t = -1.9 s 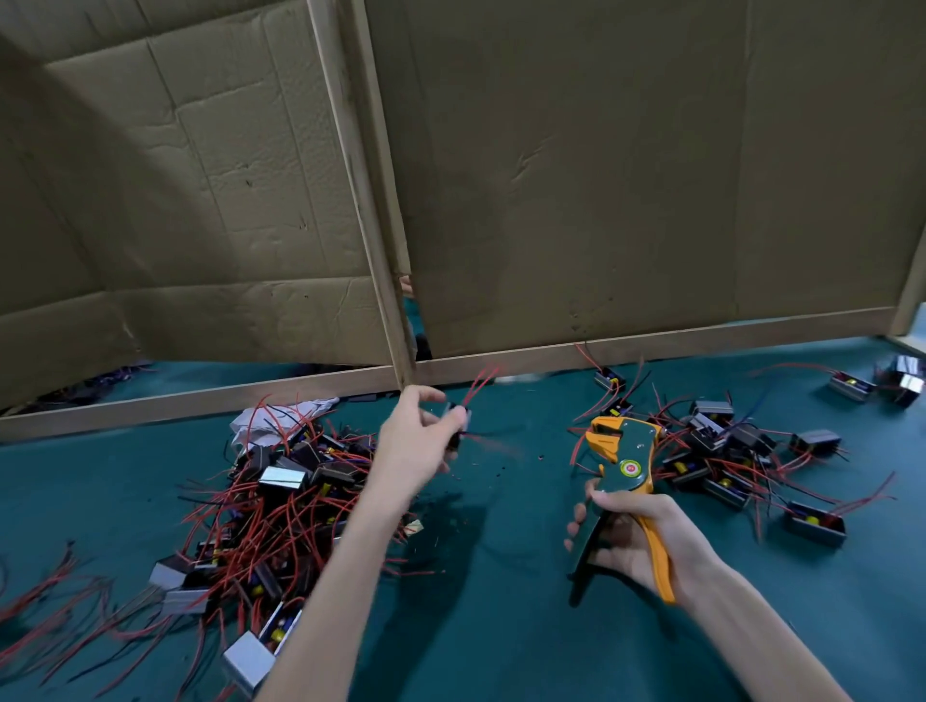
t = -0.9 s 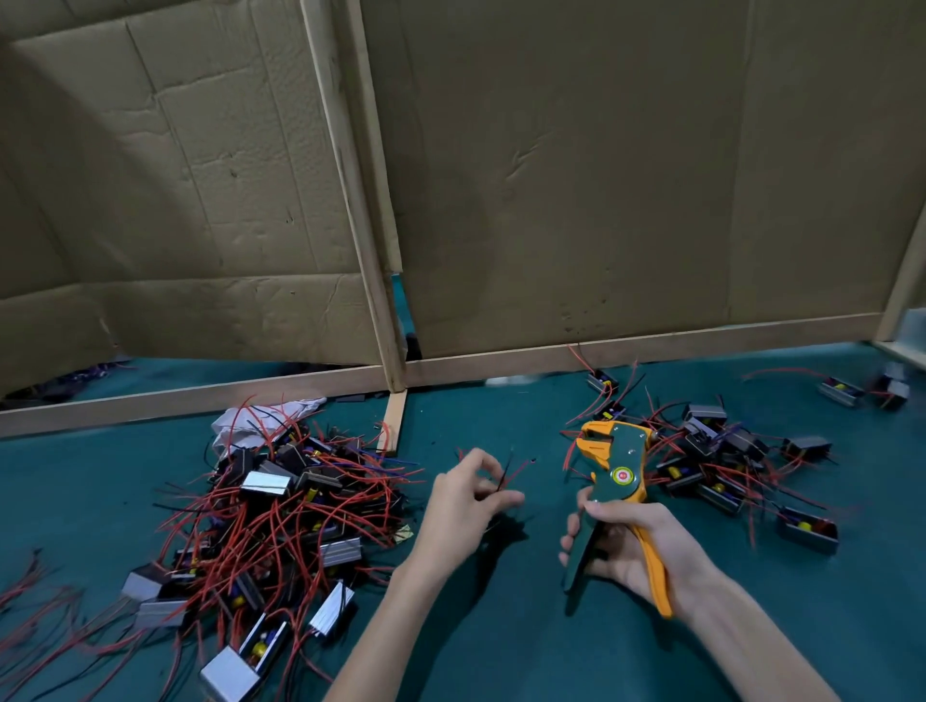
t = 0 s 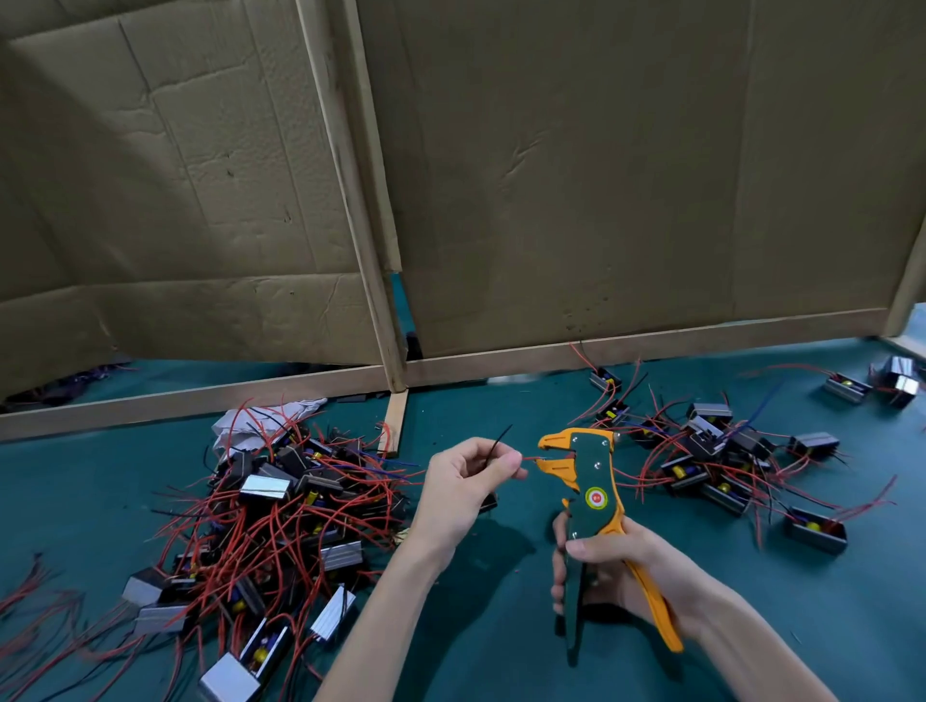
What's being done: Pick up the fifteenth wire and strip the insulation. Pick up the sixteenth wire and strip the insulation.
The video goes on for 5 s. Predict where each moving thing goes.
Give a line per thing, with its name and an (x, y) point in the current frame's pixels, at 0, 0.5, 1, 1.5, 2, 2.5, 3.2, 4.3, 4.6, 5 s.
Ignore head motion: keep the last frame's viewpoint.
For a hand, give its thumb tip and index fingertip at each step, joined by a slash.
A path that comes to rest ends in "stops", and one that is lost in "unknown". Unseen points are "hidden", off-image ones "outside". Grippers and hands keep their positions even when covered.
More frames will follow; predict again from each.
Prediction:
green and orange wire stripper: (596, 498) (597, 509) (587, 503) (591, 500) (589, 510) (575, 506) (598, 546) (569, 500) (587, 486) (603, 481)
small black module with red and black wires: (486, 501) (488, 508) (482, 508) (470, 491) (473, 498) (471, 505) (670, 411) hidden hidden hidden
small black module with red and black wires: (263, 488) (263, 488) (263, 488) (263, 488) (263, 488) (263, 488) (263, 488) (303, 443) (466, 442) (501, 473)
left hand: (518, 457)/(517, 461) (521, 462)/(524, 476) (487, 446)/(496, 468) (503, 450)/(514, 454) (514, 458)/(517, 469) (500, 460)/(508, 472) (672, 438)/(698, 428) (315, 411)/(307, 416) (468, 463)/(470, 439) (494, 499)/(501, 456)
right hand: (563, 566)/(552, 550) (558, 576)/(558, 567) (531, 552)/(557, 579) (553, 565)/(542, 546) (546, 575)/(545, 560) (530, 555)/(539, 569) (561, 540)/(527, 537) (551, 549)/(527, 535) (561, 531)/(543, 515) (577, 522)/(557, 506)

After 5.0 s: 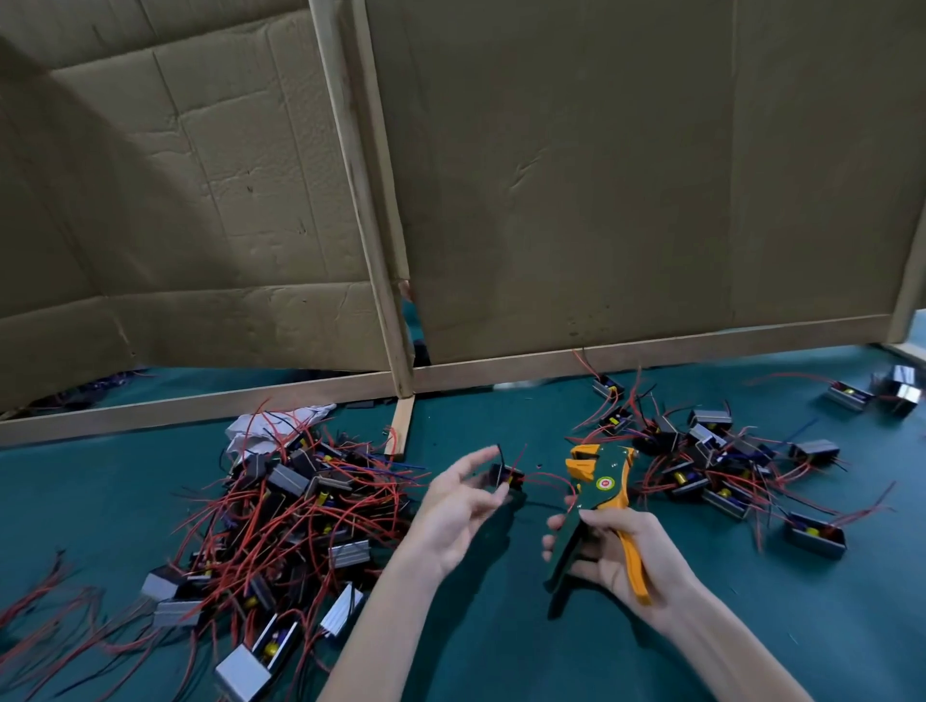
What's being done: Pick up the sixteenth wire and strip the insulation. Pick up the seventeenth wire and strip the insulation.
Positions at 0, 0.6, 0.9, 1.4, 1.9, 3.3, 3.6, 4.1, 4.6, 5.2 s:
green and orange wire stripper: (605, 485) (621, 470) (602, 484) (579, 509) (583, 509) (587, 507) (589, 511) (601, 490) (625, 502) (602, 490)
small black module with red and black wires: (505, 476) (496, 488) (459, 496) (460, 503) (461, 510) hidden hidden (469, 497) (580, 464) (715, 423)
left hand: (499, 503)/(506, 461) (498, 447)/(497, 455) (495, 442)/(500, 449) (512, 459)/(509, 472) (514, 464)/(510, 475) (514, 466)/(519, 468) (511, 468)/(517, 475) (500, 450)/(511, 460) (639, 352)/(640, 351) (499, 503)/(480, 498)
right hand: (579, 525)/(560, 509) (583, 518)/(574, 488) (565, 548)/(551, 510) (544, 579)/(528, 550) (545, 570)/(543, 562) (553, 578)/(539, 559) (546, 576)/(547, 572) (552, 540)/(538, 522) (570, 529)/(552, 516) (569, 532)/(551, 526)

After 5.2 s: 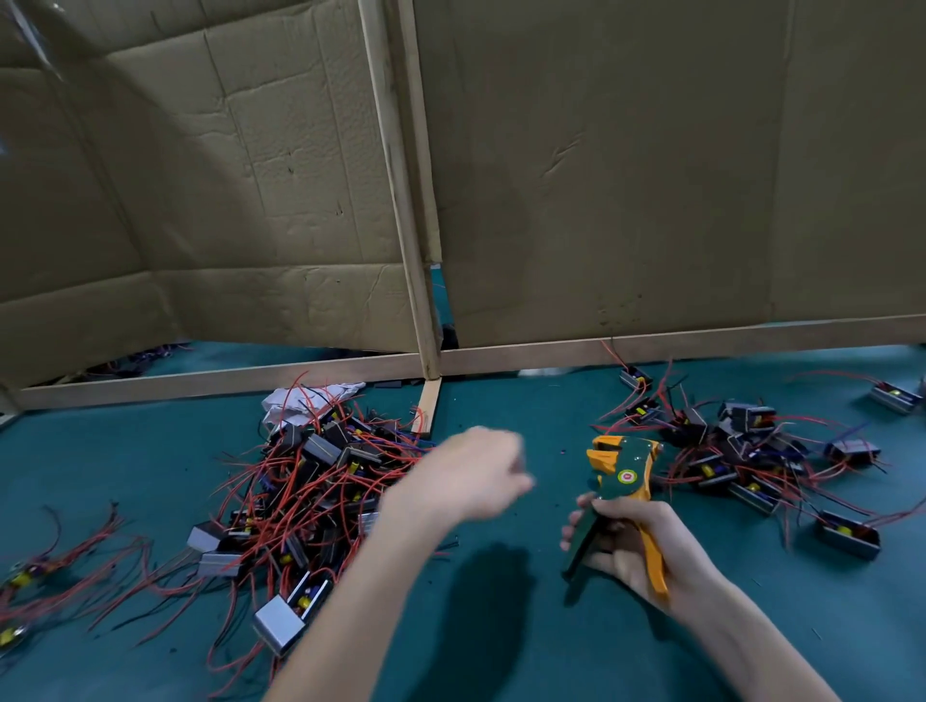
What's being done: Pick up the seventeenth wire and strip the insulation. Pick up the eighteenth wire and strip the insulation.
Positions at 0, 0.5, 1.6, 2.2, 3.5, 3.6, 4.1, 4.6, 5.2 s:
green and orange wire stripper: (627, 476) (624, 478) (648, 465) (611, 479) (611, 480) (616, 478) (614, 482) (612, 490) (604, 486)
small black module with red and black wires: (279, 622) (282, 631) (514, 455) (498, 436) (500, 457) (494, 450) (489, 429) (490, 432) (484, 436)
left hand: (524, 481)/(504, 475) (306, 636)/(287, 604) (515, 420)/(523, 439) (539, 428)/(541, 436) (527, 429)/(532, 440) (506, 415)/(519, 429) (530, 434)/(538, 432) (539, 439)/(544, 439) (526, 440)/(530, 449)
right hand: (591, 514)/(573, 508) (589, 515)/(572, 510) (605, 499)/(586, 488) (580, 538)/(555, 528) (567, 534)/(550, 520) (573, 534)/(552, 516) (578, 536)/(560, 524) (570, 541)/(567, 540) (553, 538)/(555, 541)

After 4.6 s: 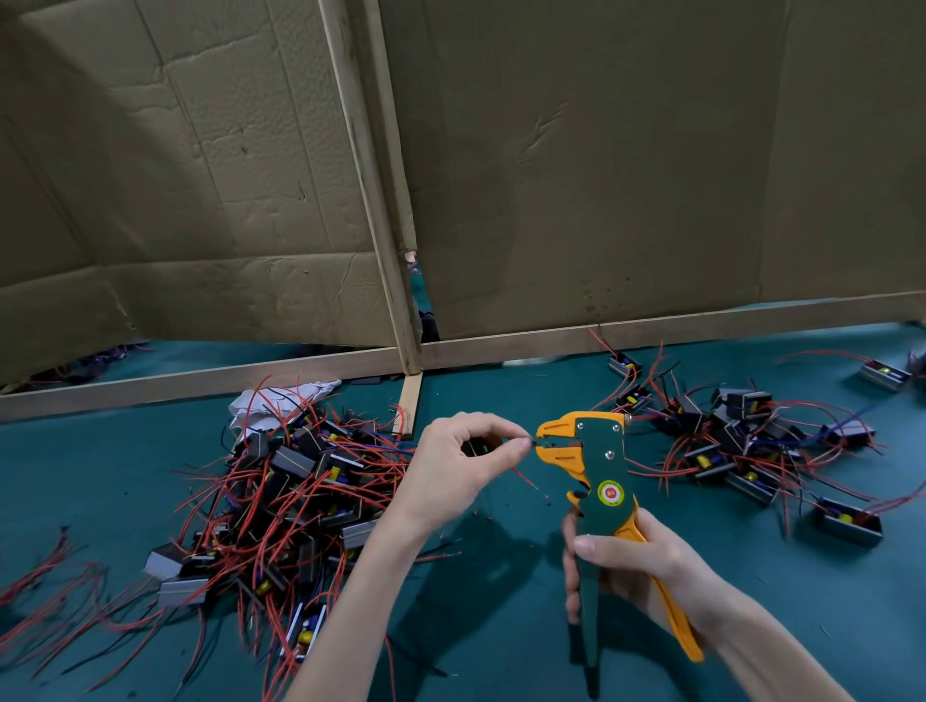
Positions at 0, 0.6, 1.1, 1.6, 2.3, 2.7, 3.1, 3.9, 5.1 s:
green and orange wire stripper: (611, 494) (601, 489) (641, 496) (627, 473) (675, 444) (715, 436) (660, 452) (645, 462) (604, 502)
small black module with red and black wires: (476, 446) (469, 449) (651, 392) (784, 547) stops
small black module with red and black wires: hidden hidden hidden hidden hidden (422, 381) (486, 485) (498, 496) (492, 500)
left hand: (529, 440)/(534, 440) (515, 440)/(520, 450) (689, 371)/(691, 368) (519, 421)/(529, 401) (346, 440)/(333, 433) (410, 370)/(422, 367) (462, 472)/(489, 471) (518, 494)/(516, 486) (527, 463)/(526, 470)
right hand: (567, 554)/(563, 550) (549, 551)/(551, 550) (587, 523)/(566, 505) (584, 516)/(568, 502) (652, 475)/(629, 480) (677, 467)/(653, 461) (630, 496)/(605, 492) (614, 514)/(591, 508) (573, 572)/(562, 560)

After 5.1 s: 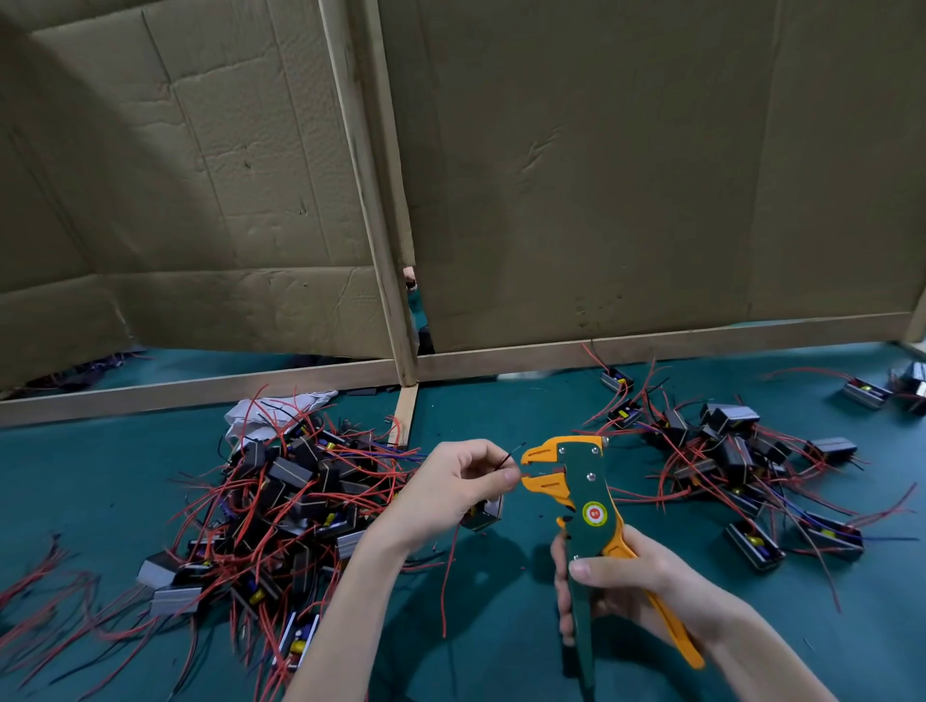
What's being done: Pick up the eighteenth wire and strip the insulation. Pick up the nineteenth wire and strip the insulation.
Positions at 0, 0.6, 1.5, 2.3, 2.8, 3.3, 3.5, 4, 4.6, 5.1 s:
green and orange wire stripper: (593, 514) (587, 505) (602, 498) (601, 502) (620, 490) (620, 489) (616, 490) (618, 489) (630, 483) (553, 490)
small black module with red and black wires: (485, 511) (479, 510) (472, 464) (479, 499) (579, 410) hidden hidden hidden hidden hidden
small black module with red and black wires: (350, 544) (350, 544) (350, 544) (350, 544) (350, 544) (350, 544) (369, 527) (415, 483) (470, 431) (362, 352)
small black module with red and black wires: (351, 617) (351, 617) (351, 617) (351, 617) (351, 617) (351, 617) (351, 617) (367, 603) (513, 520) (476, 525)
left hand: (519, 474)/(518, 482) (503, 468)/(501, 471) (524, 462)/(523, 457) (513, 463)/(517, 466) (577, 363)/(587, 371) (470, 468)/(481, 467) (340, 527)/(364, 525) (408, 488)/(396, 481) (473, 439)/(472, 413) (365, 353)/(360, 326)
right hand: (563, 581)/(552, 571) (537, 563)/(564, 587) (566, 563)/(547, 551) (545, 555)/(557, 572) (573, 535)/(559, 520) (575, 531)/(560, 517) (572, 535)/(558, 522) (572, 530)/(557, 519) (581, 523)/(567, 510) (510, 550)/(491, 533)

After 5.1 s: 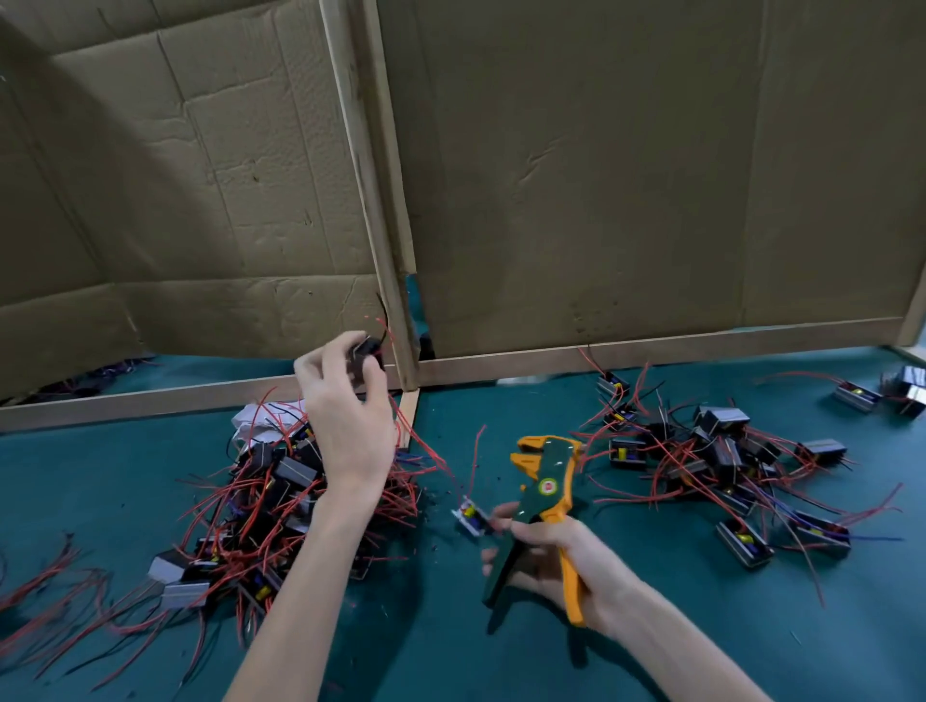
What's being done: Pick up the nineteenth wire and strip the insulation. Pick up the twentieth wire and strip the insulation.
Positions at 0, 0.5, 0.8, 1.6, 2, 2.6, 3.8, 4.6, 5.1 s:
green and orange wire stripper: (547, 488) (615, 468) (637, 464) (606, 480) (594, 490) (587, 507) (585, 505) (579, 505) (615, 480)
small black module with red and black wires: (363, 355) (491, 453) (499, 530) (481, 508) (471, 499) (463, 506) hidden hidden hidden
small black module with red and black wires: (470, 517) (389, 573) (389, 573) (389, 573) (389, 573) (389, 573) (389, 573) (389, 573) hidden
left hand: (366, 356)/(362, 331) (481, 438)/(484, 435) (506, 493)/(500, 505) (501, 457)/(506, 450) (515, 450)/(513, 456) (514, 463)/(515, 468) (512, 461)/(517, 462) (502, 473)/(507, 474) (505, 419)/(508, 423)
right hand: (505, 545)/(488, 530) (571, 510)/(556, 489) (592, 505)/(579, 486) (562, 540)/(549, 514) (560, 571)/(539, 546) (547, 575)/(545, 565) (553, 583)/(539, 561) (528, 567)/(550, 585) (567, 533)/(552, 515)

